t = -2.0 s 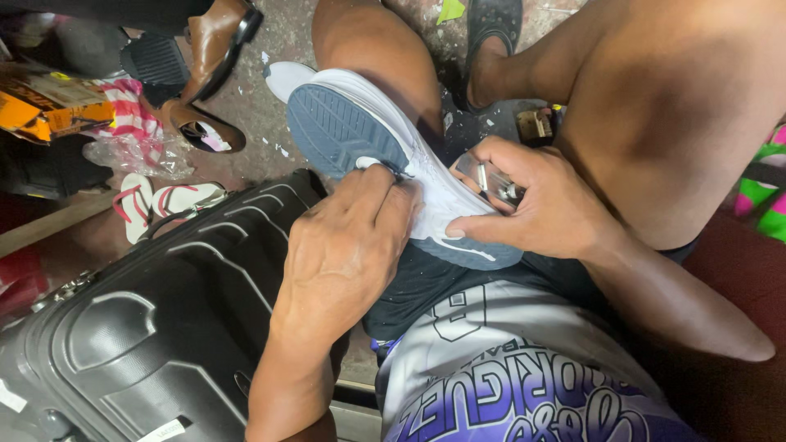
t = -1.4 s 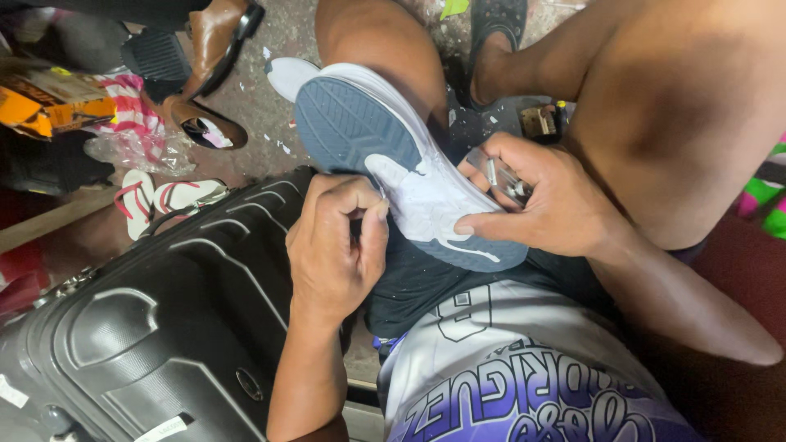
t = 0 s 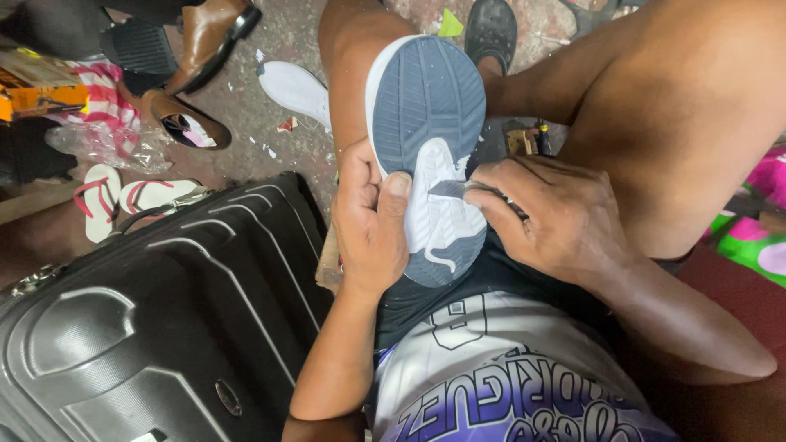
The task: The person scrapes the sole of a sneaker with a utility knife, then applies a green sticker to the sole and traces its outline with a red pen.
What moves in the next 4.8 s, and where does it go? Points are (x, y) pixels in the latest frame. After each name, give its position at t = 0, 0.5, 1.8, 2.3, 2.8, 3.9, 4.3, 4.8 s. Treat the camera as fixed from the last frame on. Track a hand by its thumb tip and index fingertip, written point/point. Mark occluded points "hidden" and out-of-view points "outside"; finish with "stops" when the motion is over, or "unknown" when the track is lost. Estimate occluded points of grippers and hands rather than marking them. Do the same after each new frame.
metal utility knife: (481, 194) (480, 197) (484, 212) (480, 210) (487, 207) stops
right hand: (471, 197)/(485, 182) (467, 202)/(481, 184) (496, 226)/(476, 203) (496, 223)/(474, 201) (482, 219)/(485, 191) (487, 224)/(483, 191) (485, 220)/(484, 189) (495, 223)/(492, 198)

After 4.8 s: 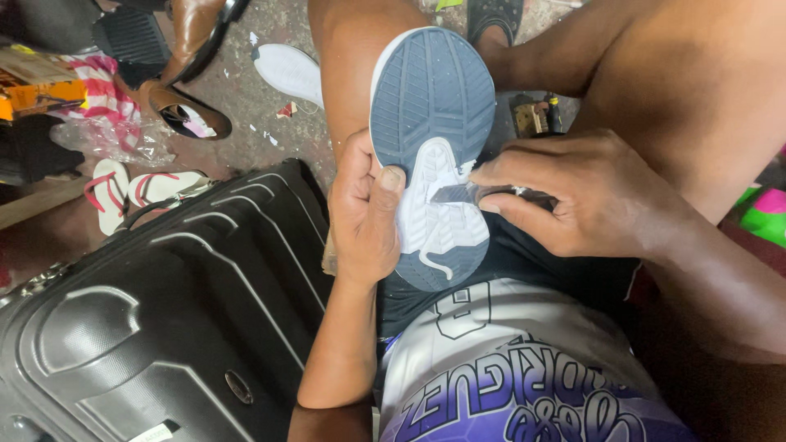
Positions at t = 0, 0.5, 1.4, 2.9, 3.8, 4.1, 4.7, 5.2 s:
blue-grey and white sneaker sole: (435, 168) (415, 183) (423, 183) (435, 261) (435, 253) (435, 254) (439, 255) (444, 252)
metal utility knife: (486, 193) (506, 180) (497, 160) (489, 225) (482, 221) (484, 220) (487, 221) (495, 219)
left hand: (391, 164)/(402, 141) (350, 146)/(379, 110) (365, 135)/(398, 130) (381, 201)/(410, 172) (387, 195)/(415, 170) stops
right hand: (489, 209)/(485, 184) (508, 190)/(505, 167) (489, 170)/(501, 148) (512, 244)/(486, 231) (494, 226)/(484, 218) (494, 226)/(485, 216) (495, 221)/(496, 218) (497, 218)/(503, 214)

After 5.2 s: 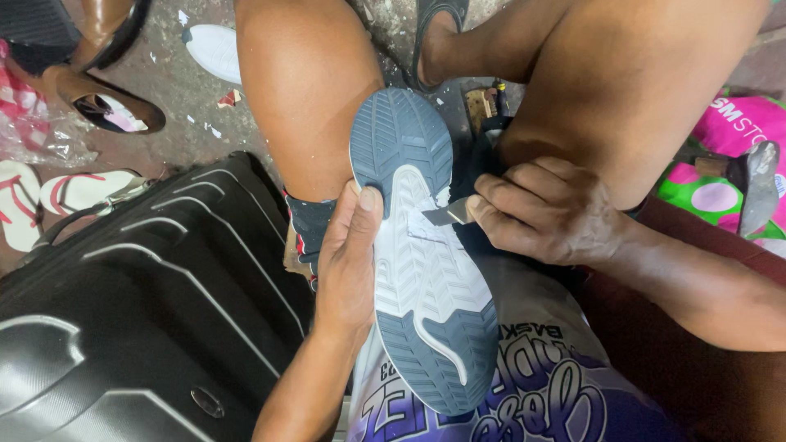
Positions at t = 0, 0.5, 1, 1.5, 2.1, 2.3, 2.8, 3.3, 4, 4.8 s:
metal utility knife: (470, 210) (478, 201) (473, 212) (472, 217) (479, 203) (478, 214) (463, 214) (469, 220) (482, 207) (489, 196)
left hand: (363, 192)/(388, 162) (362, 193)/(389, 165) (362, 194)/(384, 159) (370, 197)/(395, 165) (369, 195)/(392, 161) (364, 194)/(389, 161) (367, 194)/(393, 158) (374, 196)/(396, 159) (376, 200)/(398, 163) (380, 201)/(399, 162)
right hand: (470, 209)/(478, 206) (480, 206)/(484, 205) (479, 215)/(478, 208) (482, 213)/(483, 211) (485, 202)/(489, 202) (488, 215)/(485, 208) (473, 214)/(477, 213) (485, 215)/(482, 211) (485, 205)/(491, 206) (491, 198)/(502, 198)

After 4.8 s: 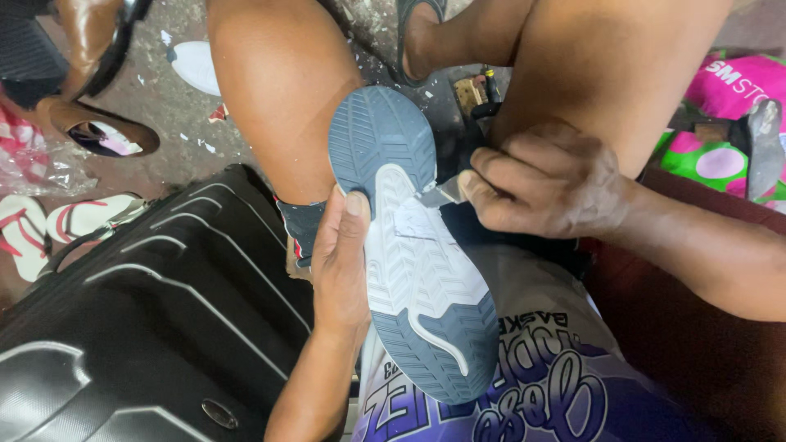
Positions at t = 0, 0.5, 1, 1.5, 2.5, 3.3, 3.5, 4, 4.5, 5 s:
blue-grey and white sneaker sole: (413, 243) (402, 250) (395, 250) (396, 246) (396, 163) (386, 175) (370, 172) (333, 172) (343, 174) (369, 165)
metal utility knife: (463, 188) (475, 190) (461, 191) (455, 188) (454, 153) (441, 124) (443, 144) (487, 135) (493, 103) (528, 77)
left hand: (354, 201)/(374, 161) (348, 199)/(369, 163) (343, 201)/(364, 162) (347, 204)/(367, 179) (354, 163)/(347, 147) (331, 154)/(335, 97) (287, 153)/(323, 105) (102, 242)/(158, 113) (145, 251)/(150, 131) (189, 268)/(175, 151)
right hand: (466, 190)/(475, 189) (473, 202)/(481, 186) (465, 200)/(463, 182) (485, 199)/(468, 191) (420, 202)/(438, 153) (445, 103)/(420, 111) (432, 170)/(420, 144) (444, 211)/(450, 143) (451, 203)/(448, 128) (486, 193)/(484, 102)

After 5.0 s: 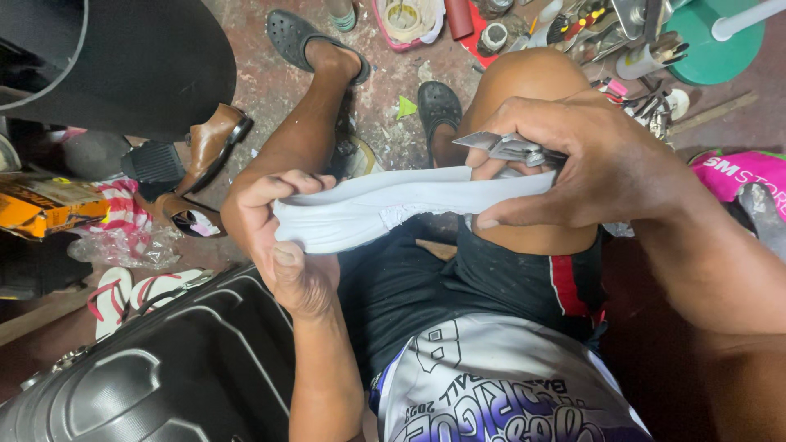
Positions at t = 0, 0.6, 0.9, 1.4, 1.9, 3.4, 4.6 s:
blue-grey and white sneaker sole: (408, 200) (427, 193) (425, 194) (425, 181) (243, 90) (322, 86) (363, 154)
metal utility knife: (511, 149) (534, 129) (531, 121) (530, 84) (545, 144) hidden hidden
lime green sticker patch: (407, 107) (407, 107) (407, 107) (407, 107) (407, 107) (399, 126) (315, 190)
left hand: (287, 256)/(284, 190) (311, 256)/(301, 201) (317, 244)/(301, 199) (305, 251)/(313, 208) (212, 187)/(213, 157) (287, 149)/(293, 143) (284, 240)/(316, 214)
right hand: (489, 225)/(484, 163) (510, 210)/(500, 149) (509, 206)/(496, 144) (501, 168)/(491, 100) (542, 129)/(534, 125) (406, 133)/(405, 122) (346, 163)/(346, 166)

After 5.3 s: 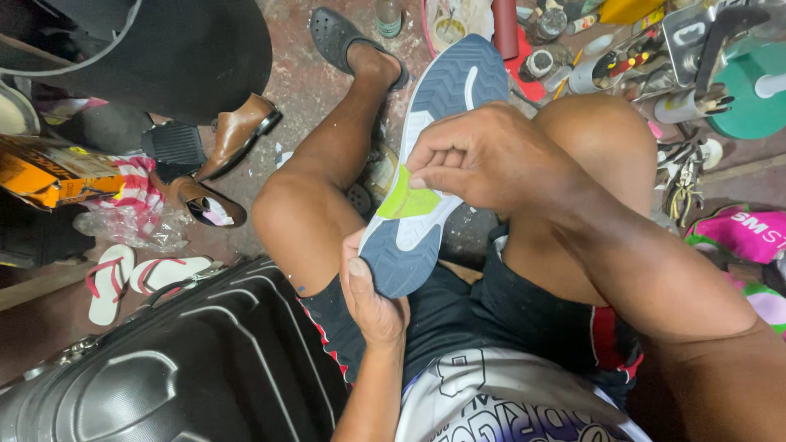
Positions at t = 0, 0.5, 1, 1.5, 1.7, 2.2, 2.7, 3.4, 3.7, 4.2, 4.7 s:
blue-grey and white sneaker sole: (432, 172) (426, 146) (436, 115) (456, 105) (447, 109) (422, 117) (414, 122) (407, 124) (373, 140) (367, 161) (362, 173)
lime green sticker patch: (407, 199) (405, 187) (433, 182) (457, 182) (448, 191) (433, 198) (435, 202) (429, 187) (396, 204) (404, 227) (409, 235)
left hand: (349, 264)/(379, 234) (373, 268)/(373, 231) (450, 259)/(400, 224) (448, 248)/(413, 211) (433, 221)/(416, 207) (409, 217)/(409, 213) (404, 224)/(409, 218) (422, 220)/(408, 204) (382, 237)/(386, 193) (372, 243)/(369, 174) (402, 237)/(365, 188)
right hand: (417, 183)/(416, 173) (421, 174)/(436, 154) (449, 175)/(442, 96) (460, 180)/(448, 84) (454, 187)/(443, 87) (434, 196)/(431, 91) (434, 199)/(430, 86) (428, 192)/(435, 84) (435, 195)/(439, 75) (424, 229)/(413, 112) (436, 232)/(415, 125)

